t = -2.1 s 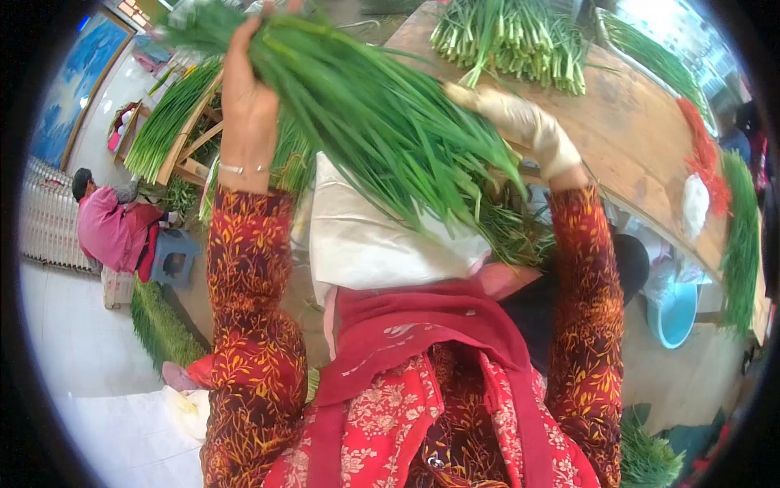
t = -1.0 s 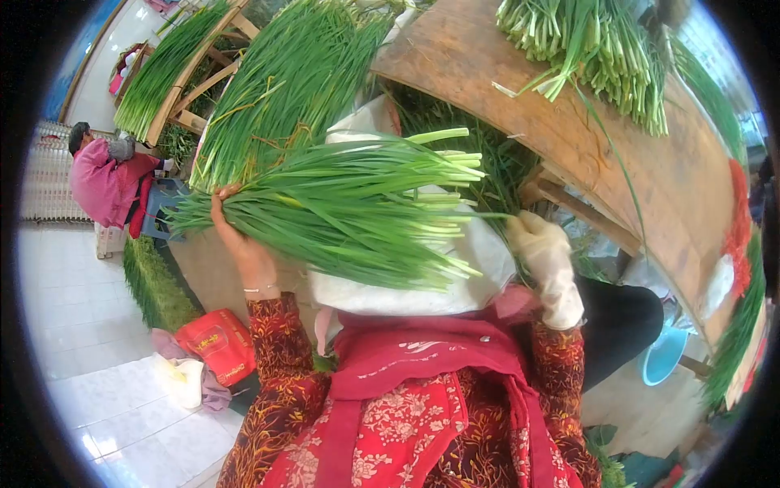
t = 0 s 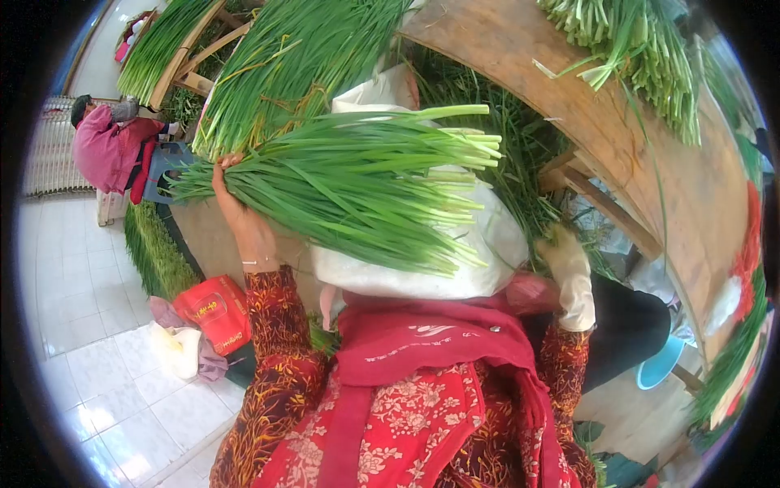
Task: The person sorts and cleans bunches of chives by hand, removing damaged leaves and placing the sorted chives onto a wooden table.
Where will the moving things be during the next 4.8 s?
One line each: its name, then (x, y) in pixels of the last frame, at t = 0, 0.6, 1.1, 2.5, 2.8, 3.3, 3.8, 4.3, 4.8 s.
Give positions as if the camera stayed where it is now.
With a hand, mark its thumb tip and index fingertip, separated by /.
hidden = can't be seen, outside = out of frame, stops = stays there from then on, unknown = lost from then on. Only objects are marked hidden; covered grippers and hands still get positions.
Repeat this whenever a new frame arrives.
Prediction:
bunch of green chives: (347, 185) (342, 179) (340, 176) (334, 151) (339, 148) (338, 149) (335, 154) (337, 154) (342, 155)
left hand: (220, 168)/(225, 158) (225, 159)/(228, 157) (224, 154)/(234, 153) (222, 139)/(231, 126) (242, 151)/(233, 135) (244, 161)/(237, 141) (231, 159)/(233, 143) (247, 166)/(232, 148) (237, 165)/(236, 151)
right hand: (539, 240)/(552, 228) (476, 161)/(460, 171) (461, 169)/(461, 156) (550, 173)/(541, 183) (474, 202)/(459, 194) (457, 185)/(447, 173) (460, 193)/(458, 181) (569, 206)/(555, 205) (466, 219)/(471, 224)

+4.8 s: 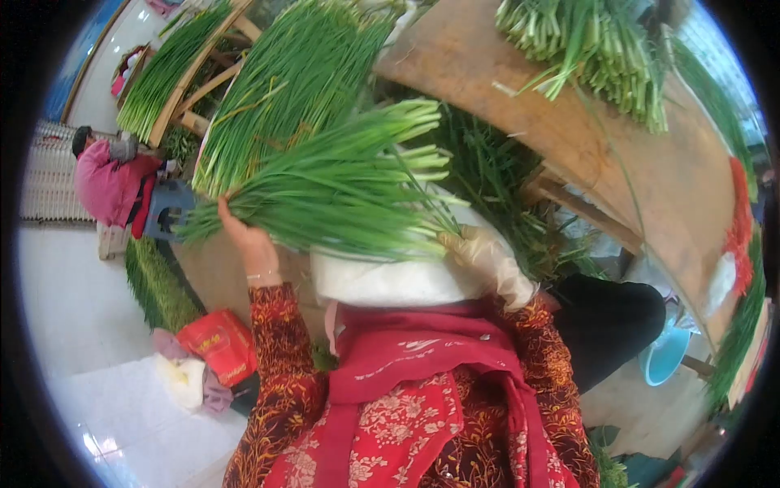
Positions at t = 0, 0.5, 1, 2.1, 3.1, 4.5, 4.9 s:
bunch of green chives: (329, 189) (230, 22) outside (497, 13) (519, 4) hidden hidden
few loose chive stalks: (572, 51) (572, 51) (572, 51) (572, 51) (572, 51) (572, 46) (518, 108)
right hand: (446, 239)/(453, 244) (488, 262)/(488, 260) (484, 260)/(491, 265) (521, 263)/(519, 271) (489, 264)/(491, 263) (575, 72)/(539, 82) (585, 220)/(556, 249)

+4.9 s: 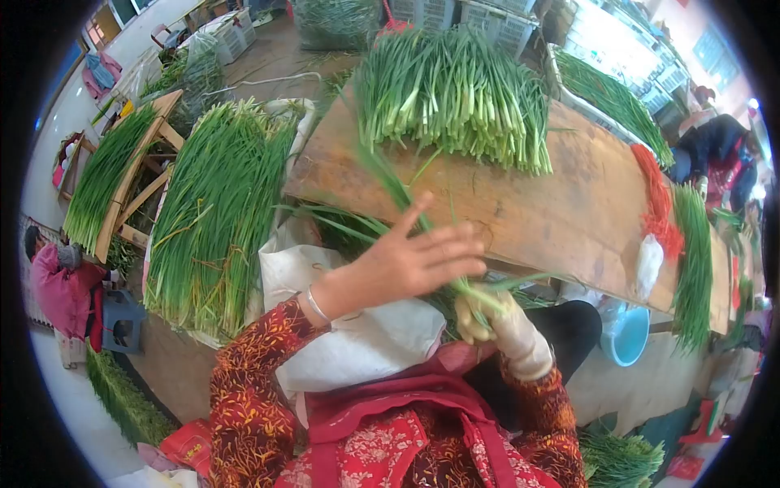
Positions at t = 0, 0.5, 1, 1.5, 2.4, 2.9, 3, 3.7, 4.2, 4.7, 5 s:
few loose chive stalks: (408, 207) (358, 233) (360, 227) (347, 207) (358, 62) (406, 68) (399, 62) hidden hidden hidden hidden
left hand: (447, 269)/(480, 261) (369, 241)/(380, 226) (375, 222)/(384, 197) (372, 205)/(382, 187) (393, 77)/(422, 78) (427, 81)/(441, 83) (425, 76)/(438, 76) (378, 64)/(422, 49) (184, 331)/(162, 324) (182, 302)/(147, 279) (173, 290)/(148, 271)
right hand: (476, 292)/(461, 317) (474, 330)/(491, 337) (406, 265)/(407, 268) (475, 304)/(478, 276) (519, 253)/(510, 267) (489, 267)/(477, 277) (482, 269)/(471, 280) (471, 281)/(465, 295) (427, 310)/(427, 298) (429, 321)/(428, 317) (428, 324)/(426, 320)

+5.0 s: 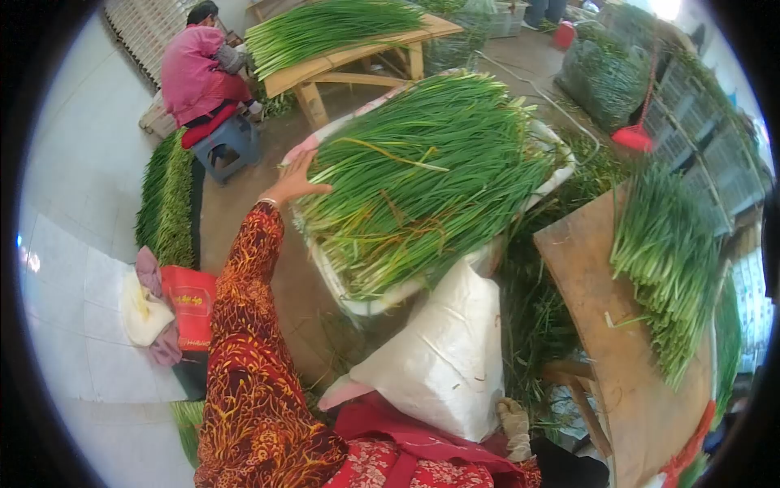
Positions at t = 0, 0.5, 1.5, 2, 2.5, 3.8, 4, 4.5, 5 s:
bunch of chives with yellowed leaves: (402, 146) (402, 146) (390, 164) (389, 161) (394, 150) (416, 118) (441, 117) (452, 147) (460, 164)
left hand: (329, 189)/(317, 147) (322, 180)/(304, 159) (336, 228)/(314, 172) (332, 227)/(313, 170) (327, 209)/(313, 158) (352, 145)/(343, 93) (393, 151)/(390, 93) (456, 248)/(460, 195) (451, 254)/(438, 203)

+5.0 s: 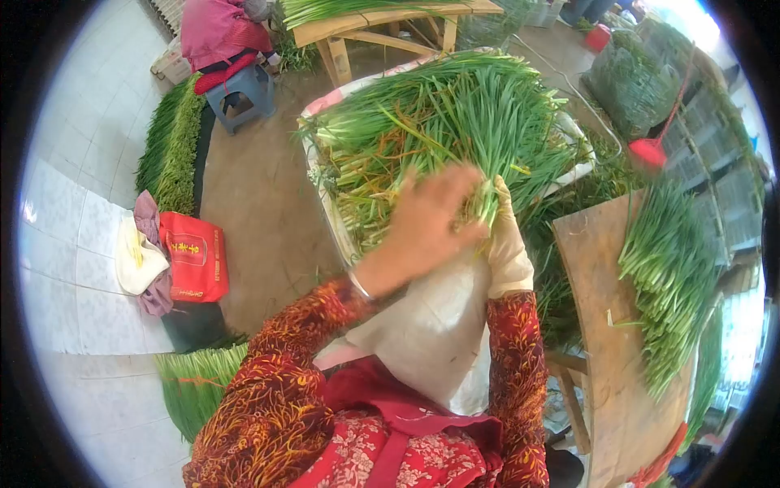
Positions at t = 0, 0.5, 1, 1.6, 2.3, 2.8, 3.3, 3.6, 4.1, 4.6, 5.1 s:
bunch of chives with yellowed leaves: (485, 140) (477, 151) (499, 144) (499, 158) (493, 166) (493, 164) (523, 161) (585, 173) (625, 408) (576, 410) (574, 404)
left hand: (481, 225)/(475, 172) (438, 183)/(419, 166) (535, 247)/(520, 195) (415, 168)/(412, 167) (434, 191)/(447, 198) (463, 159)/(486, 169) (509, 193)/(527, 208) (588, 259)/(585, 230) (533, 444)/(543, 421) (502, 424)/(508, 400) (521, 424)/(514, 400)
right hand: (518, 192)/(492, 174) (488, 180)/(464, 180) (530, 201)/(494, 185) (535, 197)/(501, 183) (535, 201)/(503, 186) (517, 188)/(492, 188) (524, 204)/(534, 186) (598, 264)/(606, 236) (526, 471)/(542, 430) (540, 475)/(536, 439) (529, 445)/(519, 428)

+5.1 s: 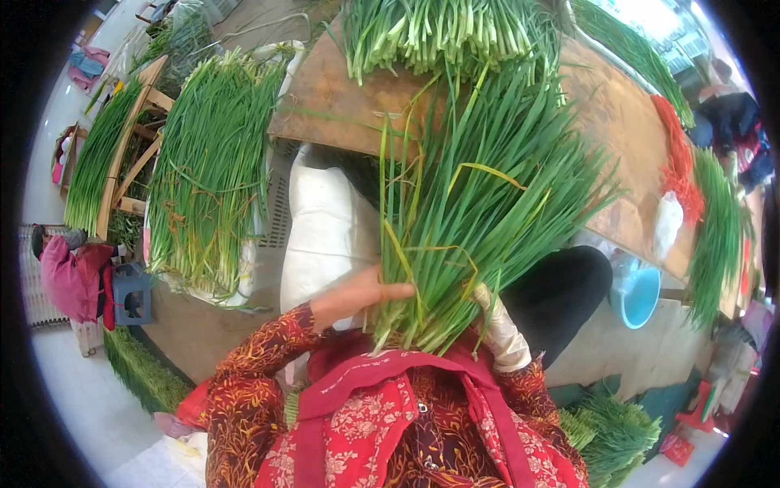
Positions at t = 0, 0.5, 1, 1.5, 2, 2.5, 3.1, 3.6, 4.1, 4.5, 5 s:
bunch of chives with yellowed leaves: (473, 207) (464, 206) (480, 198) (491, 201) (627, 25) (546, 12) outside (584, 13) (624, 37) (187, 156) (134, 133)
left hand: (411, 288)/(413, 266) (353, 269)/(354, 231) (416, 175)/(418, 184) (483, 253)/(471, 195) unknown
right hand: (478, 287)/(460, 279) (483, 285)/(459, 277) (512, 266)/(487, 244) (505, 260)/(491, 218) unknown

